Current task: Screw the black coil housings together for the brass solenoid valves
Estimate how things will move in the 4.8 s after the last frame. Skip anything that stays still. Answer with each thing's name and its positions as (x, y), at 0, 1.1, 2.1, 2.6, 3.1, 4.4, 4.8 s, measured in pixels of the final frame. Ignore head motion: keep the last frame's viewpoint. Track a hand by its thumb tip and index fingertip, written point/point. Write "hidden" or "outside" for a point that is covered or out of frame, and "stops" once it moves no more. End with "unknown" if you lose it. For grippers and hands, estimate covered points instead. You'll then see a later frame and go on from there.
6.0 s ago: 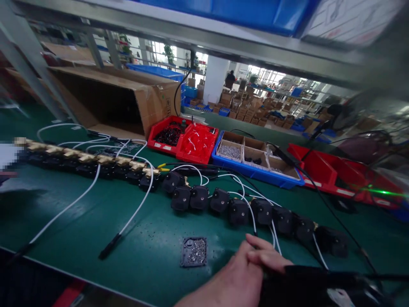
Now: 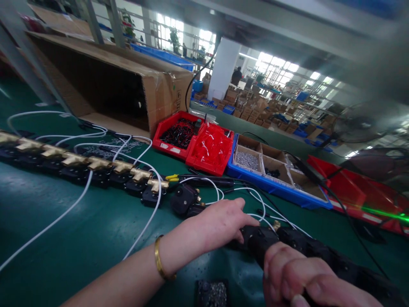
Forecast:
black electric screwdriver: hidden outside (257, 292) (238, 275) hidden (199, 295) hidden
left hand: (244, 241)/(258, 229) (216, 239)/(227, 216) (218, 230)/(220, 221) (218, 228)/(220, 222) (190, 251)/(209, 208) (190, 231)/(205, 216) (190, 231)/(205, 220)

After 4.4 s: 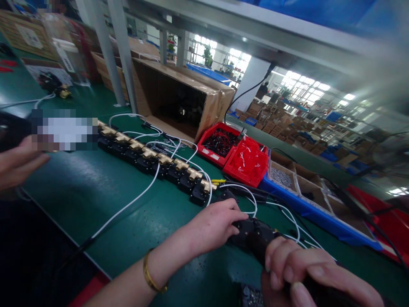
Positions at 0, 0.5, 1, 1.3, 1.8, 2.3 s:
black electric screwdriver: (300, 277) hidden hidden hidden outside outside
left hand: (237, 233)/(251, 223) (237, 232)/(251, 226) (238, 232)/(250, 229) (238, 233)/(250, 229) (237, 235)/(251, 215) (220, 212)/(232, 196)

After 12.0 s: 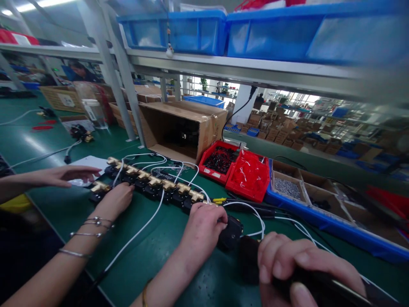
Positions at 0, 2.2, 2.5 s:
black electric screwdriver: (304, 280) hidden (261, 248)

